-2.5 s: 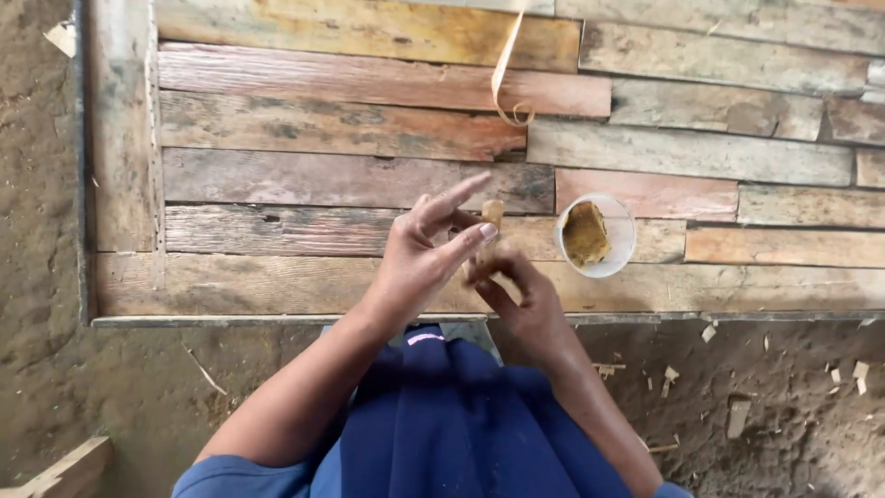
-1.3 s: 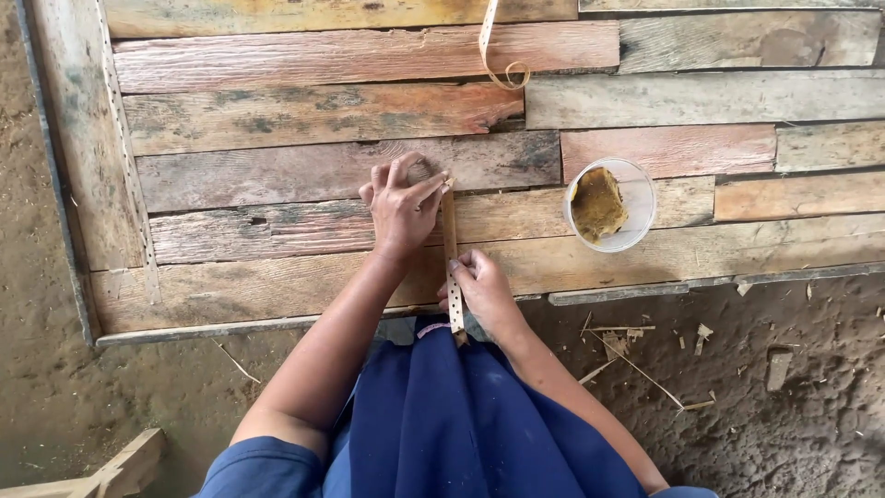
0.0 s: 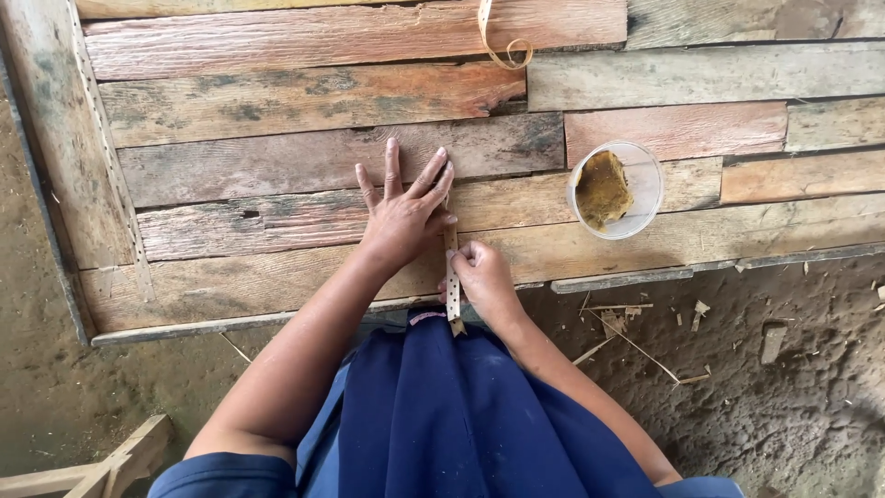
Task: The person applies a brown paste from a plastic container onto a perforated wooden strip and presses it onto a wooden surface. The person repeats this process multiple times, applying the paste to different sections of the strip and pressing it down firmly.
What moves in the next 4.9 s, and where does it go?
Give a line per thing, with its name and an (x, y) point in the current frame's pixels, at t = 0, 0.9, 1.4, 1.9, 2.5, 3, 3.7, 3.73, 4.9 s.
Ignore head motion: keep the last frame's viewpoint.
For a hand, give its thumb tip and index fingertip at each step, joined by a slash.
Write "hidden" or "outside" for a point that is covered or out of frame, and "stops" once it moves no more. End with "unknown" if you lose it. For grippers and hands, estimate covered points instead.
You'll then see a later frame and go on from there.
short perforated tan strip: (452, 266) (449, 281) (495, 187) (480, 124) (501, 246) (628, 207) (602, 195) (602, 196) (600, 163)
left hand: (454, 223)/(452, 170) (452, 253)/(453, 167) (452, 256)/(438, 158) (453, 263)/(440, 158) (474, 215)/(473, 151) (601, 230)/(606, 191) (597, 218)/(605, 191) (597, 222)/(607, 192) (536, 149)/(555, 123)
right hand: (440, 255)/(440, 269) (449, 261)/(454, 267) (456, 208)/(490, 196) (431, 147)/(484, 131) (476, 255)/(499, 225) (669, 213)/(656, 193) (622, 247)/(617, 180) (624, 246)/(618, 179) (599, 178)/(589, 188)

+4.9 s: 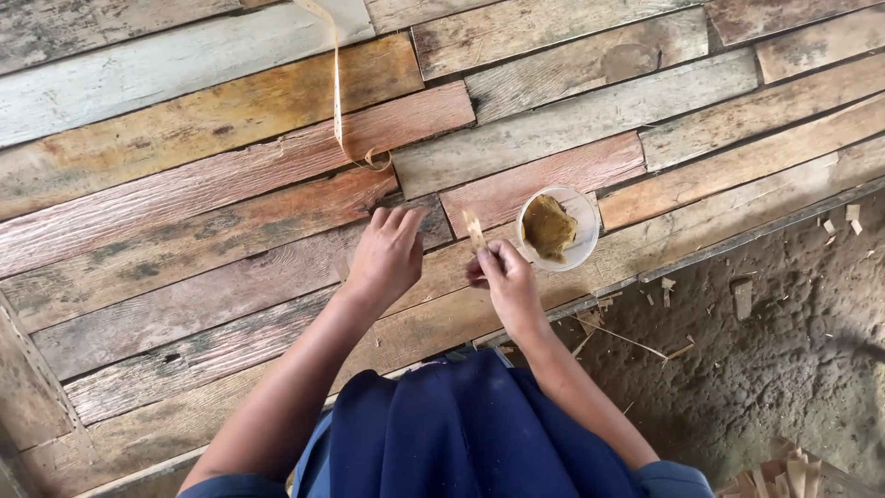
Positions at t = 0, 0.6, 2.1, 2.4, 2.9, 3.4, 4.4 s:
short perforated tan strip: (476, 235) (446, 207) (452, 224) (452, 225) (451, 223) (441, 206) (454, 264)
left hand: (415, 237)/(425, 211) (409, 224)/(444, 170) (427, 220)/(449, 187) (432, 217)/(445, 176) (436, 215)/(450, 178) (439, 222)/(438, 166) (436, 246)/(440, 230)
right hand: (477, 250)/(473, 257) (446, 200)/(441, 210) (461, 237)/(459, 247) (459, 237)/(458, 248) (459, 238)/(458, 250) (440, 221)/(440, 229) (458, 295)/(454, 302)

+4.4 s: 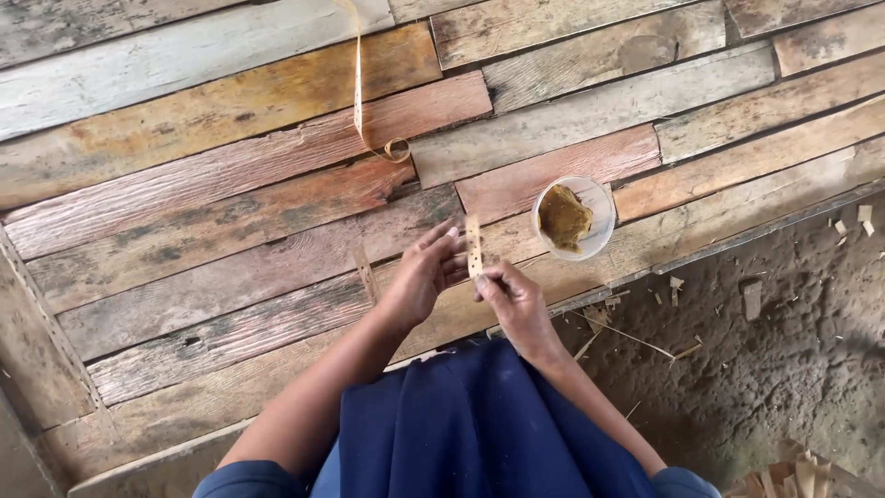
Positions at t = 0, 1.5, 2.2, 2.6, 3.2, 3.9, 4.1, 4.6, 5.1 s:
short perforated tan strip: (474, 249) (414, 325) (520, 284) (577, 288) (443, 311) outside outside outside outside
left hand: (455, 233)/(458, 218) (380, 296)/(372, 277) (514, 265)/(508, 254) (565, 263)/(563, 259) (428, 297)/(426, 293) outside outside outside outside
right hand: (477, 280)/(474, 287) (431, 335)/(432, 344) (519, 300)/(513, 283) (570, 291)/(563, 292) (471, 305)/(470, 301) (102, 385)/(112, 381) (35, 351)/(45, 351) outside outside/(2, 192)

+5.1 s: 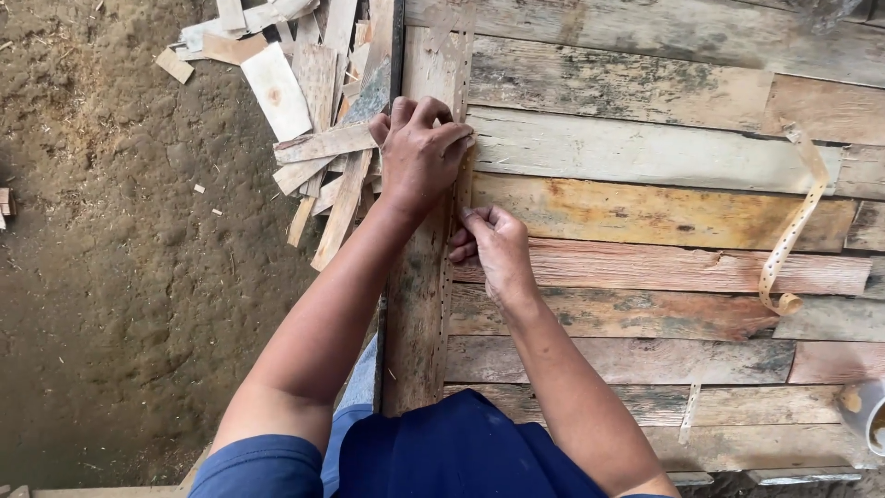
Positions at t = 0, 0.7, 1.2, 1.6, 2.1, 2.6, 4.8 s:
left hand: (466, 139)/(466, 138) (471, 167)/(477, 136) (469, 187)/(474, 139) (475, 201)/(470, 123) (467, 179)/(450, 113) (434, 217)/(397, 163) (440, 224)/(453, 181)
right hand: (466, 209)/(465, 219) (463, 209)/(464, 223) (461, 213)/(461, 226) (472, 197)/(500, 179) (464, 139)/(534, 89) (482, 87)/(524, 30) unknown

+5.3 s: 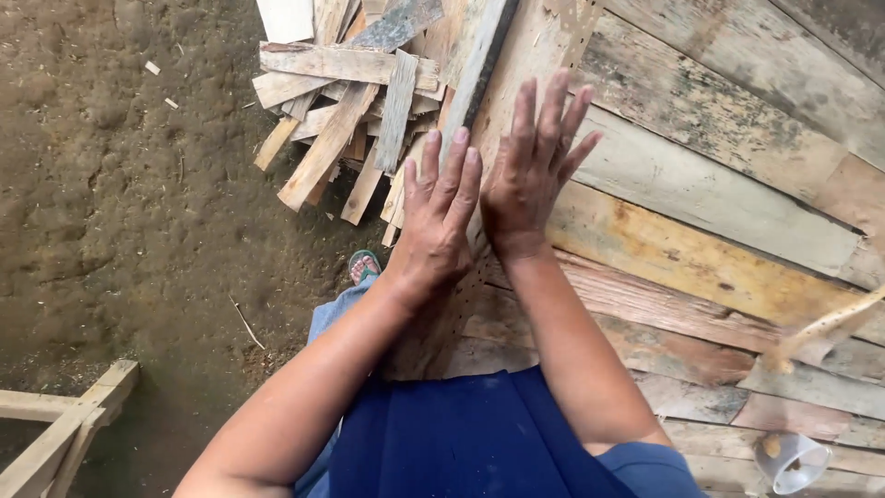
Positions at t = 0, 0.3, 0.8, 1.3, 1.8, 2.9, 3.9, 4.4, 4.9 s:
long curled perforated tan strip: (837, 320) (837, 320) (837, 320) (837, 320) outside outside (808, 464) outside outside
left hand: (455, 212)/(468, 154) (481, 280)/(453, 219) (418, 267)/(423, 222) (433, 271)/(448, 243) (616, 405)/(653, 396) outside (781, 478)/(769, 489) outside outside
right hand: (521, 131)/(547, 83) (500, 144)/(532, 97) (460, 247)/(463, 215) (654, 358)/(689, 350) outside outside (753, 481)/(781, 462) (749, 475)/(764, 447) outside

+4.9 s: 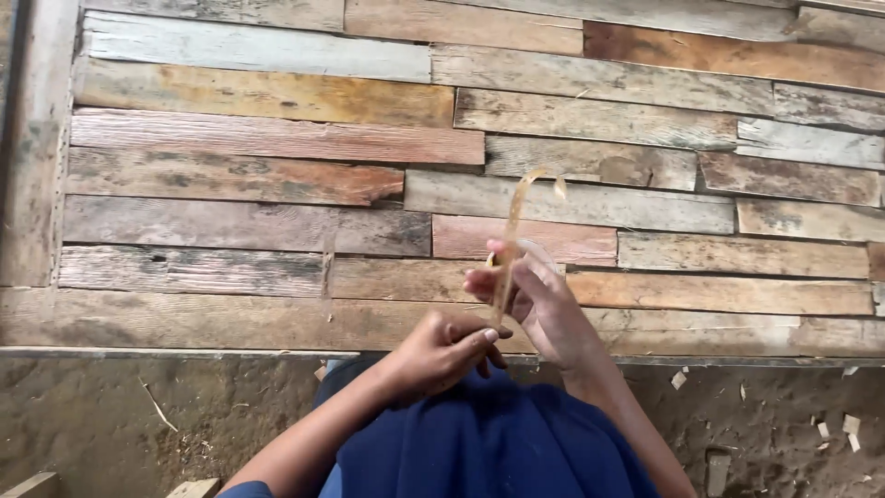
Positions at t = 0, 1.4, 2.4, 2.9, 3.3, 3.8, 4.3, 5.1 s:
long curled perforated tan strip: (512, 235) (387, 217) (394, 213) (398, 205) (396, 205) (397, 205) (396, 202) (379, 221)
left hand: (495, 332)/(508, 351) (394, 158)/(401, 143) (405, 151)/(391, 148) (412, 141)/(400, 136) (415, 147)/(400, 142) (411, 142)/(404, 134) (407, 165)/(415, 150) (406, 183)/(411, 155)
right hand: (526, 258)/(494, 243) (388, 221)/(378, 239) (402, 238)/(387, 254) (405, 230)/(389, 245) (404, 226)/(389, 244) (402, 228)/(389, 246) (400, 227)/(387, 246) (394, 230)/(384, 249)

